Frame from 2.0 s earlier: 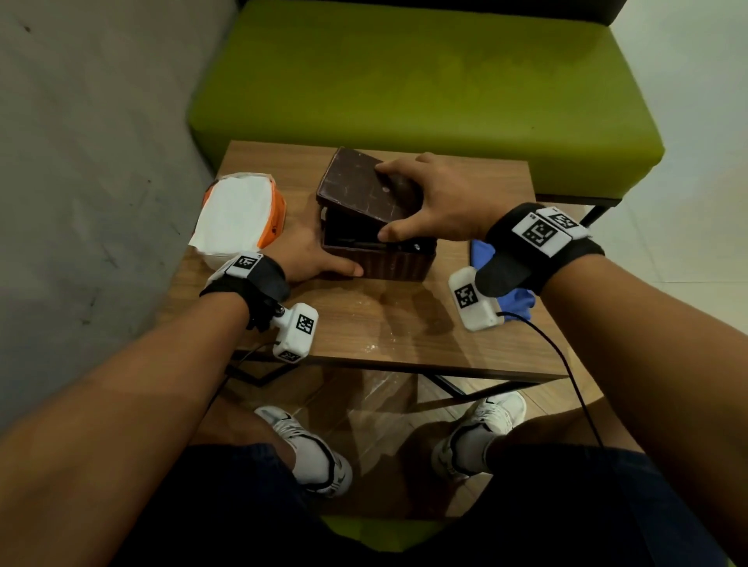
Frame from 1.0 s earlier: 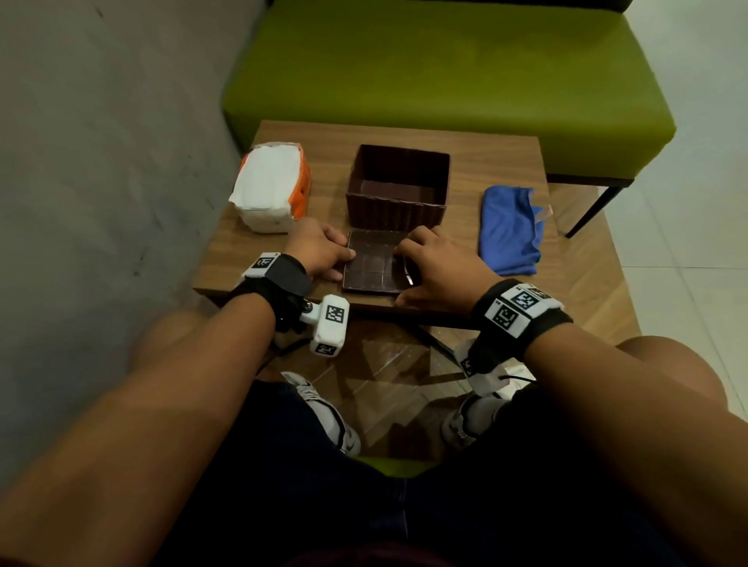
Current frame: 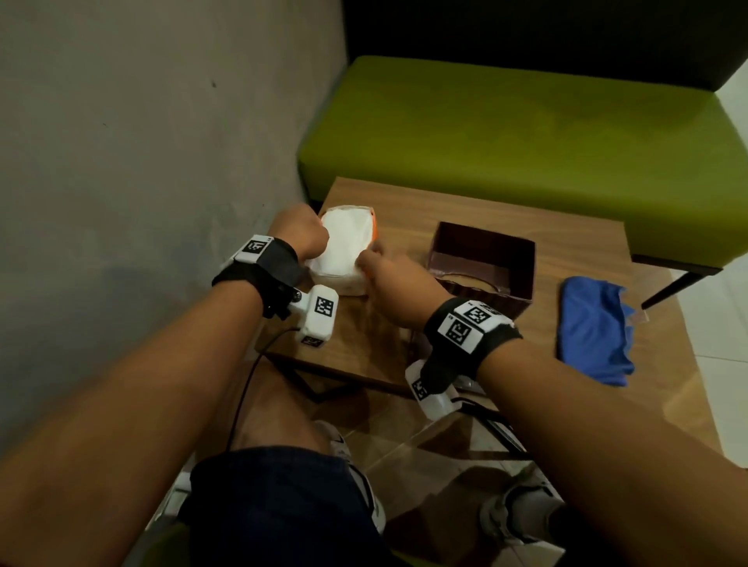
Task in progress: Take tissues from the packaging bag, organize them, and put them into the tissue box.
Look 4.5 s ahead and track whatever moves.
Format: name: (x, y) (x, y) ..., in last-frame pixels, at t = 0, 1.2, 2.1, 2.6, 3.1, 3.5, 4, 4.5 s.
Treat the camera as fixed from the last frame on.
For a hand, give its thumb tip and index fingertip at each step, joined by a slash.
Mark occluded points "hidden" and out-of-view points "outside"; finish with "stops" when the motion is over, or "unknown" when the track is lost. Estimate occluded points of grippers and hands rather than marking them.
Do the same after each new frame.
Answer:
orange and clear tissue packaging bag: (346, 255) (350, 286) (404, 294) stops
stack of white tissues: (344, 240) (352, 258) (337, 235) (400, 262) (465, 259) (464, 272) (480, 249) (446, 264)
left hand: (312, 230)/(315, 241) (353, 263)/(341, 255) (329, 231)/(336, 213) (400, 255)/(408, 246) (455, 215)/(440, 238) (441, 251)/(443, 253) (419, 222)/(427, 266) (443, 249)/(445, 258)
right hand: (371, 283)/(365, 274) (377, 272)/(378, 256) (356, 190)/(371, 197) (442, 206)/(405, 235) (498, 251)/(491, 239) (507, 253)/(494, 254) (509, 243)/(518, 229) (493, 289)/(490, 280)

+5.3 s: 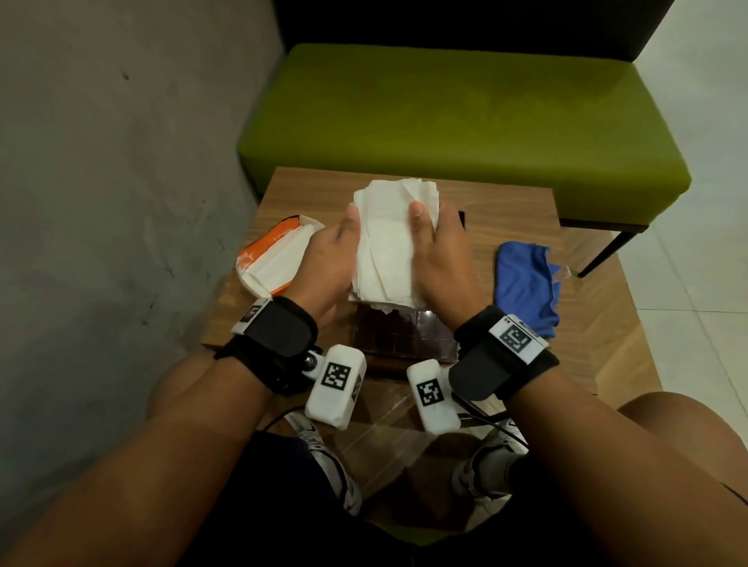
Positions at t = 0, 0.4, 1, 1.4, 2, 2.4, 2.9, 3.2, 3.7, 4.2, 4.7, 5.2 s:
stack of white tissues: (393, 242) (410, 228) (402, 227) (390, 239) (393, 244) (386, 244) (384, 242) (384, 243) (385, 242) (388, 227) (390, 230) (388, 255)
left hand: (356, 205)/(379, 227) (368, 237)/(351, 226) (373, 209)/(368, 232) (381, 214)/(391, 223) (369, 216)/(376, 219) (382, 224)/(370, 213) (359, 202)/(370, 209) (358, 203)/(366, 206) (351, 203)/(364, 203) (390, 239)/(388, 225) (383, 272)/(384, 228) (368, 218)/(381, 220)
right hand: (420, 203)/(418, 212) (437, 189)/(439, 194) (431, 185)/(426, 191) (403, 191)/(410, 201) (433, 178)/(421, 204) (401, 201)/(407, 203) (403, 192)/(411, 204) (394, 178)/(414, 193) (410, 181)/(402, 206) (403, 205)/(403, 214) (402, 209)/(402, 209) (400, 192)/(390, 200)

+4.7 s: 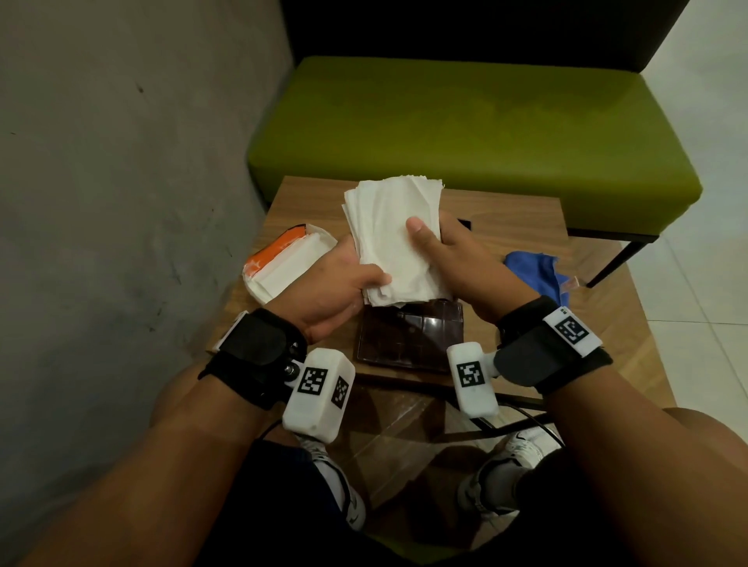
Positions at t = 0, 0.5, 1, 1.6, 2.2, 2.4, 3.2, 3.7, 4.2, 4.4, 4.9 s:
stack of white tissues: (396, 240) (393, 265) (370, 222) (395, 254) (403, 230) (401, 219) (402, 244) (413, 225) (394, 247) (401, 261) (404, 296)
left hand: (388, 282)/(390, 238) (374, 227)/(387, 230) (332, 207)/(352, 211) (373, 227)/(380, 237) (367, 201)/(389, 230) (371, 200)/(404, 225) (377, 248)/(380, 232) (373, 229)/(378, 241) (368, 224)/(380, 235) (388, 226)/(403, 239) (415, 259)/(425, 269)
right hand: (408, 219)/(408, 219) (406, 203)/(396, 210) (446, 211)/(407, 243) (423, 232)/(410, 224) (392, 215)/(413, 209) (353, 260)/(371, 241) (441, 201)/(432, 215) (446, 205)/(447, 208) (429, 236)/(425, 240) (416, 212)/(407, 232) (407, 252)/(407, 260)

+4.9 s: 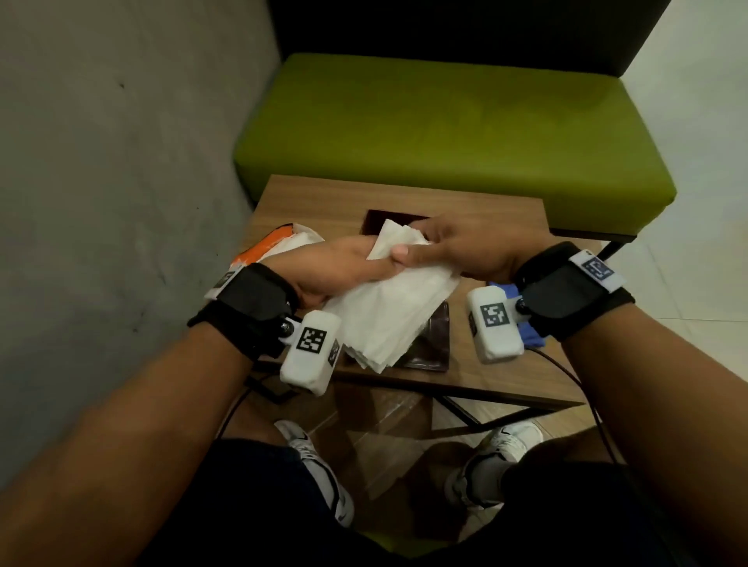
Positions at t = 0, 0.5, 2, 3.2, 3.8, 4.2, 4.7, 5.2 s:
orange and clear tissue packaging bag: (271, 248) (271, 248) (271, 248) (271, 248) (278, 283) (280, 286) (278, 284) (274, 267)
stack of white tissues: (390, 297) (405, 216) (415, 246) (409, 246) stops
stack of white tissues: hidden hidden hidden hidden (274, 272) (277, 267) (277, 265) (272, 207)
left hand: (401, 260)/(411, 269) (374, 224)/(371, 215) (386, 264)/(383, 239) (383, 231)/(370, 235) (272, 267)/(269, 252) (288, 279)/(275, 250) (290, 269)/(282, 253) (271, 214)/(275, 213)
right hand: (394, 252)/(394, 260) (432, 196)/(432, 208) (451, 233)/(446, 222) (445, 252)/(450, 229) (293, 253)/(276, 246) (296, 261)/(273, 239) (296, 257)/(273, 233) (304, 173)/(314, 206)

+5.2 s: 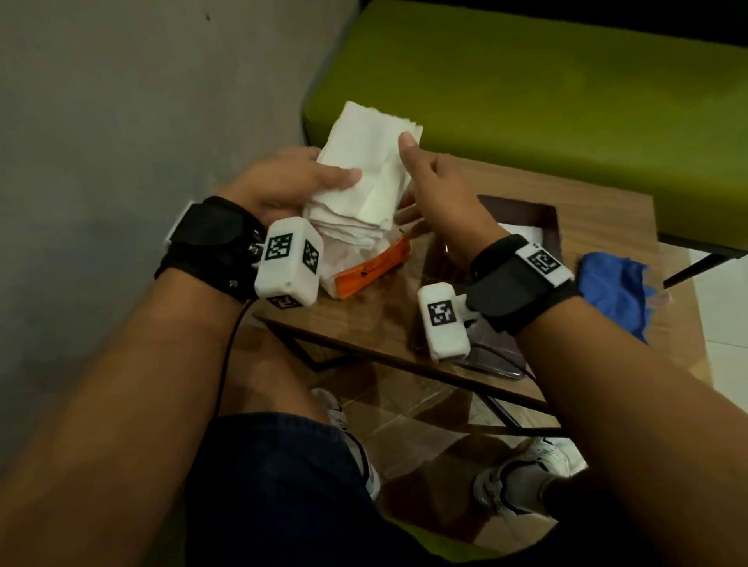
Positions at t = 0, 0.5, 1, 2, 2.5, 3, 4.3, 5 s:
stack of white tissues: (363, 173) (479, 229) (490, 225) (502, 234) (485, 243) (476, 232) (476, 206) (482, 237)
left hand: (357, 180)/(357, 179) (472, 197)/(476, 201) (491, 207)/(483, 196) (500, 211)/(507, 217) (491, 214)/(477, 214) (480, 209)/(471, 205) (468, 212)/(457, 201) (457, 220)/(460, 217)
right hand: (403, 137)/(400, 176) (502, 187)/(496, 188) (510, 195)/(485, 211) (533, 189)/(521, 199) (540, 200)/(522, 209) (511, 232)/(514, 237) (502, 237)/(494, 235) (547, 206)/(506, 220)

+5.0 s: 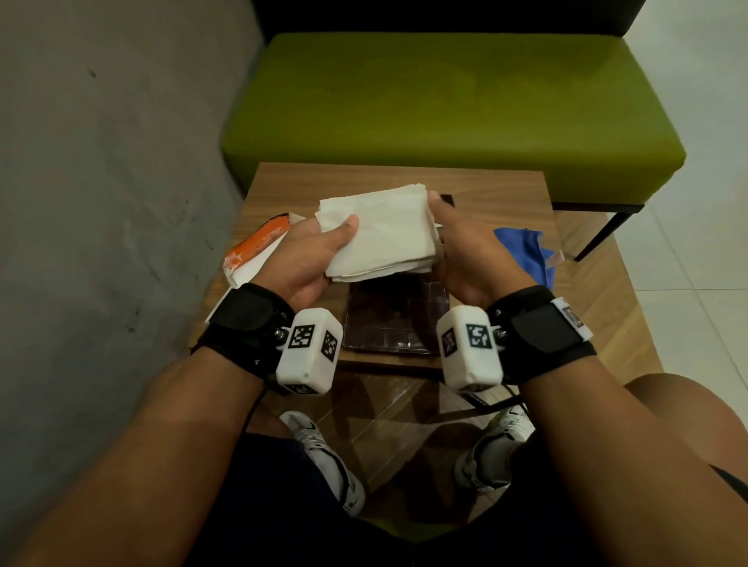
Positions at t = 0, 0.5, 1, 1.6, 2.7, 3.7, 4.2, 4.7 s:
orange and clear tissue packaging bag: (257, 250) (257, 250) (257, 250) (257, 250) (257, 250) (278, 270) (277, 277) (262, 264)
stack of white tissues: (379, 233) (405, 208) (405, 214) (402, 217) (407, 233) stops
small bunch of white tissues: (259, 262) (259, 262) (259, 262) (259, 262) (259, 262) (259, 262) (272, 253) (256, 240)
left hand: (355, 221)/(362, 218) (374, 195)/(387, 190) (372, 202)/(379, 194) (380, 211)/(367, 203) (383, 250)/(380, 215) (263, 260)/(263, 251) (271, 266)/(269, 253) (277, 261)/(262, 246)
right hand: (425, 195)/(400, 214) (463, 178)/(397, 198) (436, 206)/(429, 200) (433, 211)/(444, 205) (443, 229)/(439, 215) (282, 242)/(283, 250) (284, 263)/(271, 232) (292, 237)/(271, 211)

